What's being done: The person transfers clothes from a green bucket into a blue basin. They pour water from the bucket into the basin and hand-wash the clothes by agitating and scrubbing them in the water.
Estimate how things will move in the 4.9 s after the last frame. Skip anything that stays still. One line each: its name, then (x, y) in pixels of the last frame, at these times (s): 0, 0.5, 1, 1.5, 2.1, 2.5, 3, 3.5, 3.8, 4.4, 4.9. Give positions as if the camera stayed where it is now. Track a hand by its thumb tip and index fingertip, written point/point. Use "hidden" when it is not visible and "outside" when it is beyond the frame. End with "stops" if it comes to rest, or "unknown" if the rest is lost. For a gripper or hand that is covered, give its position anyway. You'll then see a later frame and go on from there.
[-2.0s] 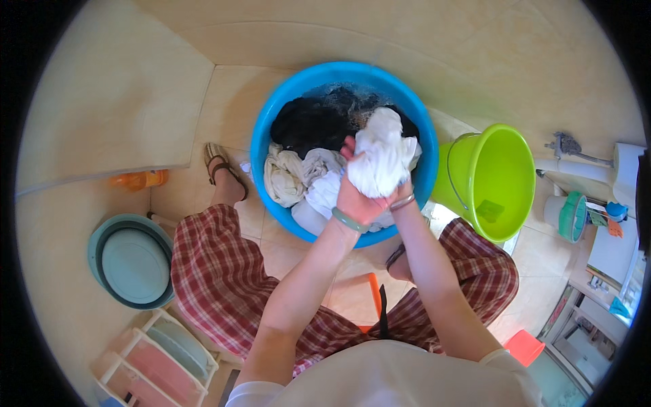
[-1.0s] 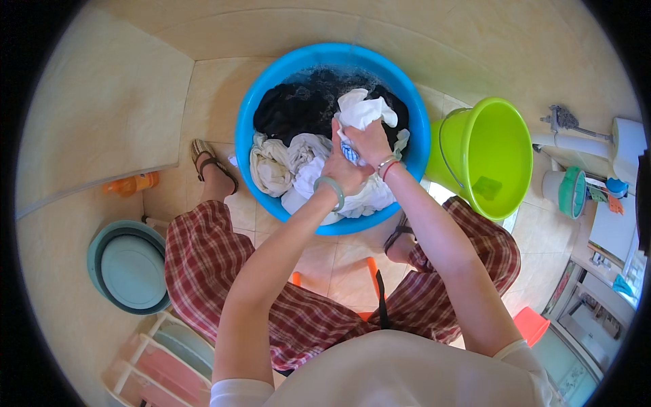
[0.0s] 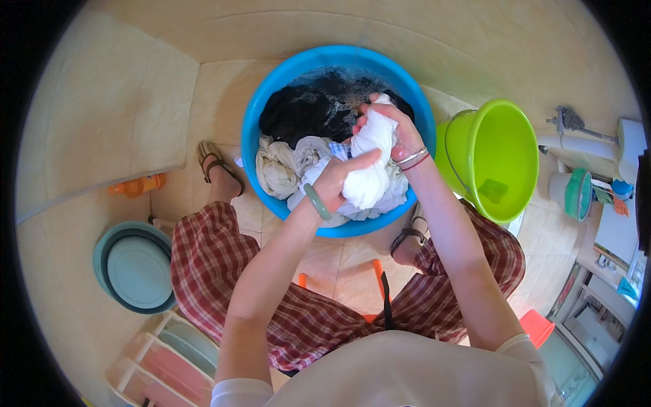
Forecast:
white garment with blue checked trim: (370, 155) (367, 141) (365, 141) (350, 131) (358, 143) (396, 138) (495, 152) (483, 162) (476, 169) stops
plain white garment: (320, 178) (320, 178) (320, 178) (320, 178) (320, 178) (320, 178) (320, 178) (320, 178) (320, 178) (339, 194) (380, 134)
left hand: (375, 152)/(383, 141) (382, 171)/(353, 142) (376, 171)/(351, 143) (362, 140)/(351, 131) (296, 119)/(308, 114) (377, 114)/(388, 113) (514, 128)/(512, 128) (505, 152)/(489, 126) (487, 154)/(486, 145) (318, 170)/(310, 162) (353, 47)/(350, 48)
right hand: (379, 103)/(365, 91) (357, 101)/(353, 103) (359, 102)/(359, 114) (370, 114)/(378, 109) (436, 125)/(403, 117) (454, 148)/(430, 133) (525, 158)/(511, 142) (506, 170)/(495, 168) (505, 154)/(499, 154) (353, 180)/(351, 175) (383, 178)/(398, 148)

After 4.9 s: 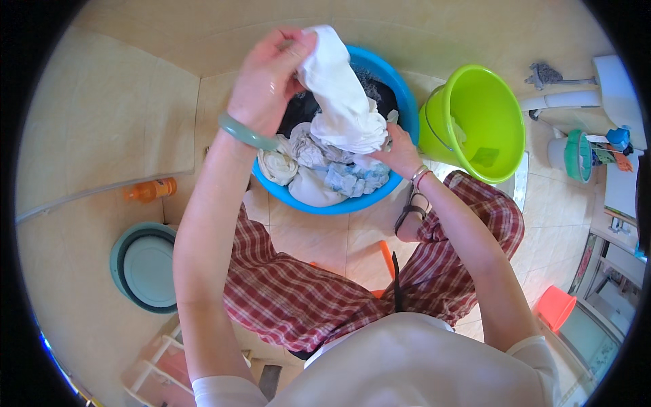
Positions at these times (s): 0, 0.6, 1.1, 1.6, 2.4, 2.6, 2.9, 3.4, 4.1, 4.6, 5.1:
plain white garment: (341, 97) (320, 76) (318, 86) (334, 92) (308, 93) (313, 95) (314, 105) (323, 88) (332, 91) (328, 95) (342, 110)
left hand: (306, 37)/(307, 40) (267, 71)/(261, 70) (328, 105)/(328, 86) (324, 94)/(323, 93) (298, 85)/(330, 80) (308, 87)/(332, 83) (312, 103)/(320, 98) (336, 97)/(311, 80) (322, 80)/(322, 79) (313, 89)/(340, 80) (323, 98)/(328, 99)
right hand: (371, 153)/(381, 126) (370, 84)/(372, 69) (338, 103)/(336, 86) (347, 102)/(350, 93) (295, 137)/(288, 116) (296, 123)/(296, 105) (310, 102)/(313, 99) (343, 89)/(348, 80) (341, 84)/(343, 81) (302, 129)/(307, 117) (354, 86)/(359, 91)

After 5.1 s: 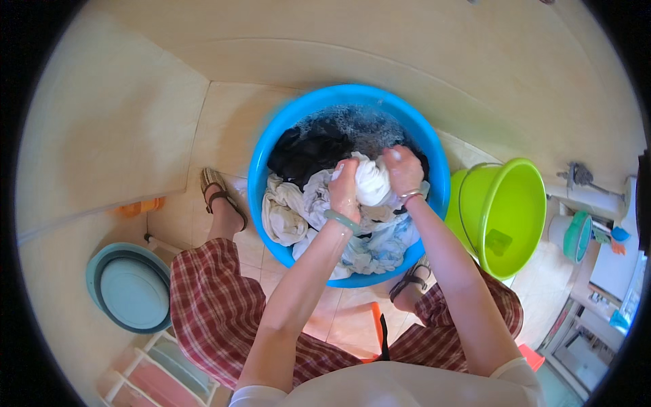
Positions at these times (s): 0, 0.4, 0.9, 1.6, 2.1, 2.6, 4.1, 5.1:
plain white garment: (371, 180) (355, 150) (366, 157) (361, 175) (369, 194) (349, 147) (353, 177) (348, 197)
left hand: (350, 157)/(355, 158) (353, 155)/(344, 136) (348, 141)/(340, 135) (347, 143)/(378, 150) (346, 162)/(357, 161) (354, 168)/(346, 132) (336, 161)/(361, 154) (339, 177)/(347, 179)
right hand: (386, 146)/(389, 150) (371, 154)/(379, 139) (373, 156)/(375, 148) (325, 220)/(332, 206) (374, 153)/(380, 155) (371, 160)/(378, 140) (340, 179)/(347, 177) (365, 232)/(364, 215)

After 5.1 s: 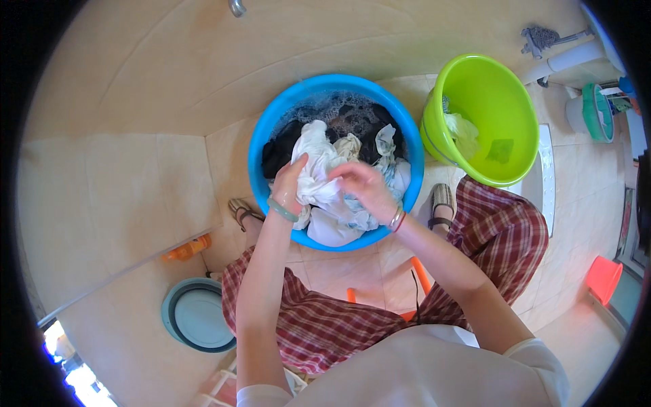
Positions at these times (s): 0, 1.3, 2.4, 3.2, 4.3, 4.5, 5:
plain white garment: (317, 166) (333, 131) (311, 142) (338, 126) (321, 141) (323, 141) (344, 151)
left hand: (305, 155)/(317, 153) (324, 138)/(312, 120) (293, 122)/(313, 121) (335, 140)/(319, 120) (306, 121)/(329, 116) (314, 134)/(326, 130) (291, 136)/(297, 129)
right hand: (338, 187)/(333, 174) (339, 129)/(343, 113) (300, 170)/(299, 159) (349, 128)/(352, 112) (306, 171)/(307, 164) (311, 144)/(314, 141) (384, 104)/(374, 114)

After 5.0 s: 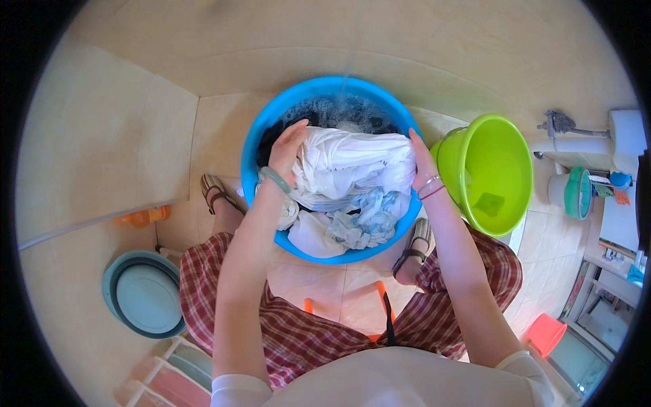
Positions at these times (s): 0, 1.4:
plain white garment: (353, 163) (339, 174)
left hand: (306, 129)/(313, 124) (311, 157)/(317, 164)
right hand: (406, 130)/(391, 136) (360, 180)/(357, 186)

